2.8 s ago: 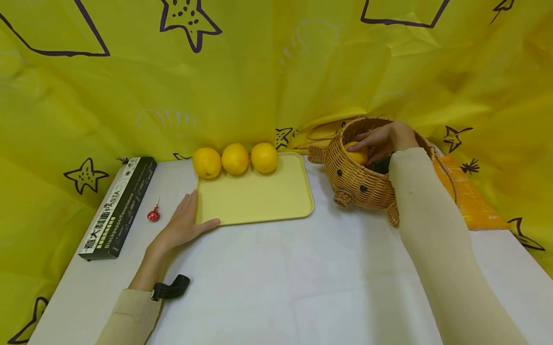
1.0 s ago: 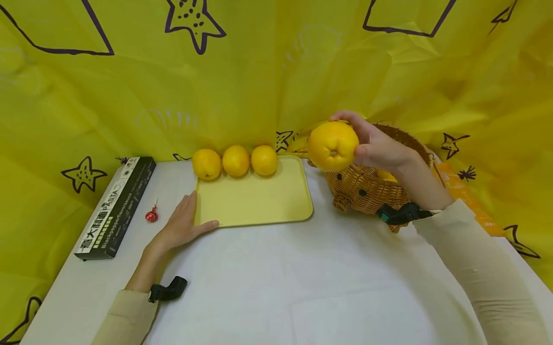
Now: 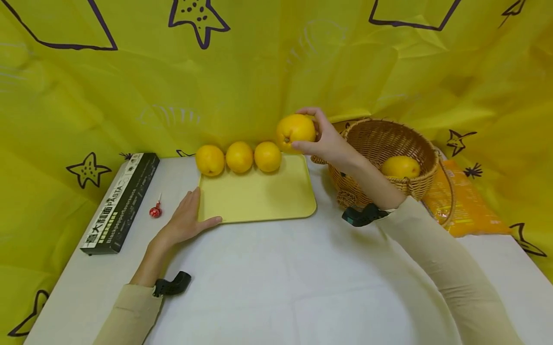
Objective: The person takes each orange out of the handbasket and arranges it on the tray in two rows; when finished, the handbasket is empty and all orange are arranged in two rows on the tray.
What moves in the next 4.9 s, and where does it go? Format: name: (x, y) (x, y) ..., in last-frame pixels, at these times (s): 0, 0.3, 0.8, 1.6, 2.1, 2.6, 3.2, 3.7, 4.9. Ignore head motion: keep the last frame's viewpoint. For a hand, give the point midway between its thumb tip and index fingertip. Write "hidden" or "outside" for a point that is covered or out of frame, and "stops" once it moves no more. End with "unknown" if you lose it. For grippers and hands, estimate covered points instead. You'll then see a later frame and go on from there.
orange: (296, 133) (286, 135) (273, 141) (286, 142) (290, 145) (293, 150) stops
right hand: (300, 126) (290, 127) (279, 130) (287, 129) (291, 135) (294, 141) (295, 133) (295, 142) (329, 134)

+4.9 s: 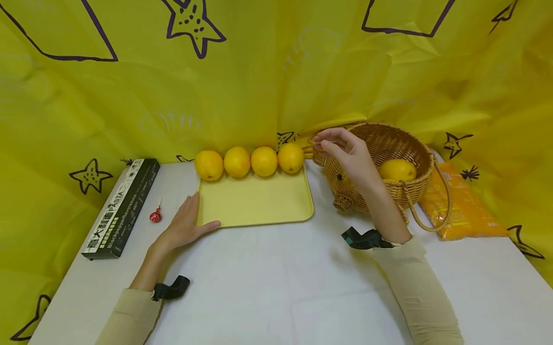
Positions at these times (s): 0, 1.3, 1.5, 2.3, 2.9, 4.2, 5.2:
right hand: (324, 138) (372, 146) (364, 153) (352, 162) (351, 168) (350, 159) (377, 120)

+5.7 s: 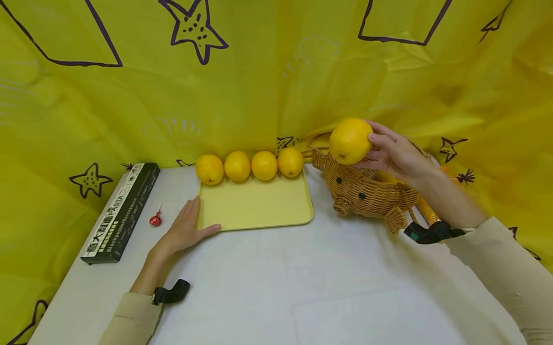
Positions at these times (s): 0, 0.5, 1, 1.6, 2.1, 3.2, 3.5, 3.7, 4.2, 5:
orange: (351, 141) (333, 164) (316, 179) (263, 175) (218, 183) (207, 193) stops
right hand: (367, 129) (346, 149) (326, 164) (261, 171) (218, 182) (208, 193) (207, 193) (207, 192) (205, 191) (223, 186)

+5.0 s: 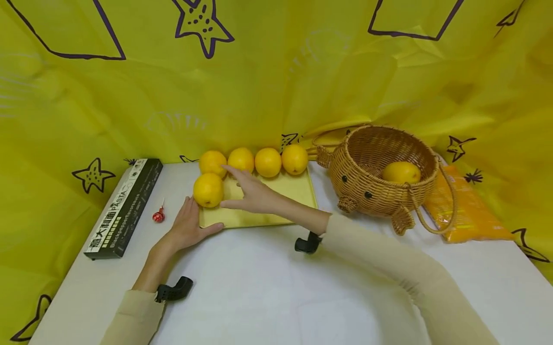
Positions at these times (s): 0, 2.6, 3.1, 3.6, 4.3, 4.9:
orange: (401, 174) (401, 174) (387, 173) (374, 160) (368, 143) (370, 118)
right hand: (226, 183) (378, 161) (378, 168) (369, 153) (370, 135) (374, 113)

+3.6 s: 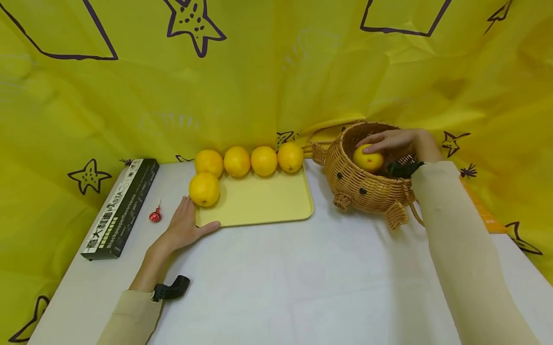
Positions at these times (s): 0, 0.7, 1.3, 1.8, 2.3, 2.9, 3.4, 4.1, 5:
orange: (368, 157) (362, 140) (362, 115) (330, 125) (300, 137) (267, 160) (241, 174) (231, 183) (233, 188)
right hand: (364, 150) (364, 132) (367, 110) (337, 115) (308, 135) (272, 156) (243, 171) (235, 180) (235, 185)

